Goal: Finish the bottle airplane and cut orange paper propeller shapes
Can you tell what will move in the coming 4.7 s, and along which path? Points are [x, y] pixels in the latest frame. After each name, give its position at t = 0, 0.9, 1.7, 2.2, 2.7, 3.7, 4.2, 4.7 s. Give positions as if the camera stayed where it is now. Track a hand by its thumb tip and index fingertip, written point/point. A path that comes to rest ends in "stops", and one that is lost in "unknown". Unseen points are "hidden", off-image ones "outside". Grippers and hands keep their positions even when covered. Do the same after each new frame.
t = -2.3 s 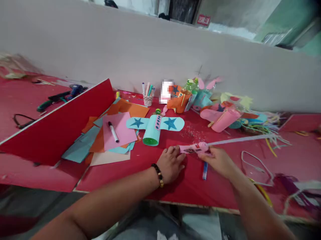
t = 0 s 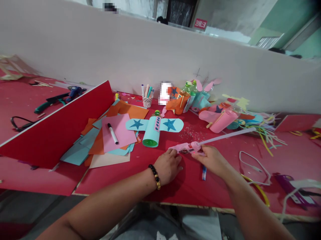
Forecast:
pink hot glue gun: [193, 147] [216, 148] [215, 150] stops
pink paper tail with stars: [174, 149] [181, 149] [180, 149] [179, 151] [180, 152] [172, 154] [147, 130] [148, 131]
left hand: [184, 168]/[181, 162] [174, 157]/[175, 151] [174, 158]/[175, 151] [174, 158]/[174, 151] [174, 159]/[175, 151] [163, 149]/[160, 152] [139, 127]/[137, 126] [143, 130]/[140, 129]
right hand: [193, 153]/[194, 153] [217, 153]/[218, 160] [199, 153]/[197, 144] [189, 149]/[182, 140] [187, 154]/[182, 141] [184, 151]/[184, 151] [158, 131]/[160, 127] [155, 131]/[159, 129]

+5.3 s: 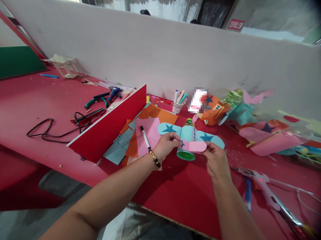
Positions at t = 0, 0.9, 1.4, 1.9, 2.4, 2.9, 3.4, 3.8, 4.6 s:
left hand: [183, 144]/[180, 141] [184, 146]/[180, 142] [182, 147]/[184, 146] [181, 147]/[186, 146] [186, 149]/[190, 148] [186, 152]/[189, 151] [186, 153]/[187, 154] [183, 154]/[188, 154] [181, 156]/[192, 152]
right hand: [199, 146]/[200, 143] [198, 147]/[197, 145] [198, 149]/[194, 147] [200, 151]/[195, 152] [197, 153]/[192, 152] [196, 157]/[191, 145] [195, 156]/[191, 145] [196, 157]/[190, 146] [196, 163]/[191, 146]

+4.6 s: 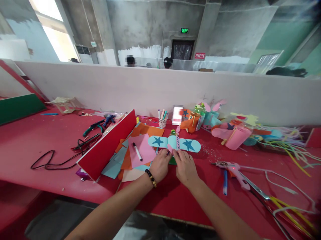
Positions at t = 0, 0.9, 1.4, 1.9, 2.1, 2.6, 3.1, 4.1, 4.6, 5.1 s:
bottle airplane with blue star wings: [173, 143] [173, 145] [174, 149] [174, 151] [176, 150] [175, 138] [170, 134] stops
pink paper tail with stars: [171, 150] [173, 152] [174, 156] [176, 159] [177, 160] [173, 151] [171, 146] stops
left hand: [167, 161]/[175, 155] [171, 157]/[168, 147] [168, 161]/[167, 151] [171, 165]/[168, 152] [172, 168]/[169, 149] [164, 159]/[163, 148] [155, 144]/[154, 144] stops
right hand: [179, 164]/[173, 150] [176, 157]/[177, 151] [185, 142]/[187, 142] [175, 131]/[176, 131] [176, 132]/[176, 134] [176, 127]/[179, 120] [170, 129]/[171, 120] [178, 127]/[177, 128] unknown

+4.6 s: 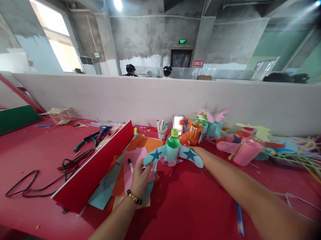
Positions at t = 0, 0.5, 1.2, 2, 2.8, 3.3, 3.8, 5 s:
pink hot glue gun: [249, 194] [249, 194] [249, 194] [249, 194] [249, 194] [248, 193] [258, 194] [205, 188]
pink paper propeller: hidden [186, 142] [231, 216] outside [197, 220] [198, 211] [197, 211] [187, 196]
left hand: [153, 163]/[153, 160] [153, 163]/[153, 162] [190, 209]/[189, 206] [221, 232]/outside [198, 234]/[203, 221] [202, 234]/[203, 213] [204, 239]/[204, 216] [197, 223]/[194, 201]

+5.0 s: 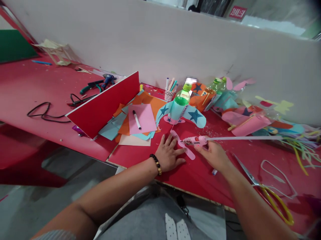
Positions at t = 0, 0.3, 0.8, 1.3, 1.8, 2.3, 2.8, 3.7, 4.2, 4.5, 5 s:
pink hot glue gun: [200, 141] [199, 139] [197, 139] [199, 140] [195, 137] [196, 137] [234, 145] [254, 152] [255, 161] [261, 163] [261, 163]
left hand: [186, 161]/[187, 149] [186, 161]/[187, 149] [186, 161]/[187, 149] [186, 161]/[187, 149] [186, 161]/[187, 149] [186, 161]/[187, 149] [186, 161]/[187, 149] [186, 160]/[188, 148] [179, 147]/[183, 140] [174, 143]/[181, 141] [177, 146]/[177, 144]
right hand: [196, 145]/[197, 141] [195, 143]/[196, 141] [194, 143]/[195, 142] [197, 145]/[200, 147] [194, 141]/[196, 141] [194, 142]/[197, 142] [228, 149]/[228, 149] [252, 170]/[254, 157] [256, 165]/[258, 162] [200, 168]/[199, 156] [192, 160]/[186, 157]

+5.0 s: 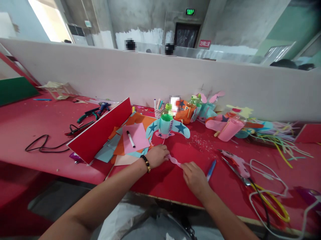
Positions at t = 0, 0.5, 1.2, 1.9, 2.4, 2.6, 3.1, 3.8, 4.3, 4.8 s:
bottle airplane with blue star wings: [166, 124] [166, 124] [166, 124] [166, 124] [166, 124] [166, 124] [166, 124] [164, 124] [165, 123] [176, 133]
pink paper tail with stars: [165, 135] [165, 135] [165, 135] [165, 135] [165, 135] [165, 135] [165, 135] [163, 136] [164, 136] [181, 151]
pink paper propeller: [174, 161] [179, 148] [171, 105] [170, 104] [170, 105] [170, 105] [168, 104] [166, 104] [169, 103] [169, 105]
left hand: [169, 158]/[169, 156] [171, 149]/[170, 148] [165, 103]/[161, 101] [164, 102]/[161, 100] [164, 104]/[161, 102] [164, 104]/[161, 102] [164, 100]/[160, 100] [158, 119]/[163, 110] [169, 118]/[169, 109] [174, 123]/[174, 112]
right hand: [185, 169]/[179, 167] [188, 150]/[187, 153] [180, 105]/[181, 103] [179, 104]/[176, 102] [178, 105]/[176, 104] [178, 104]/[176, 103] [170, 108]/[164, 105] [170, 110]/[164, 105] [179, 116]/[177, 103] [191, 147]/[190, 139]

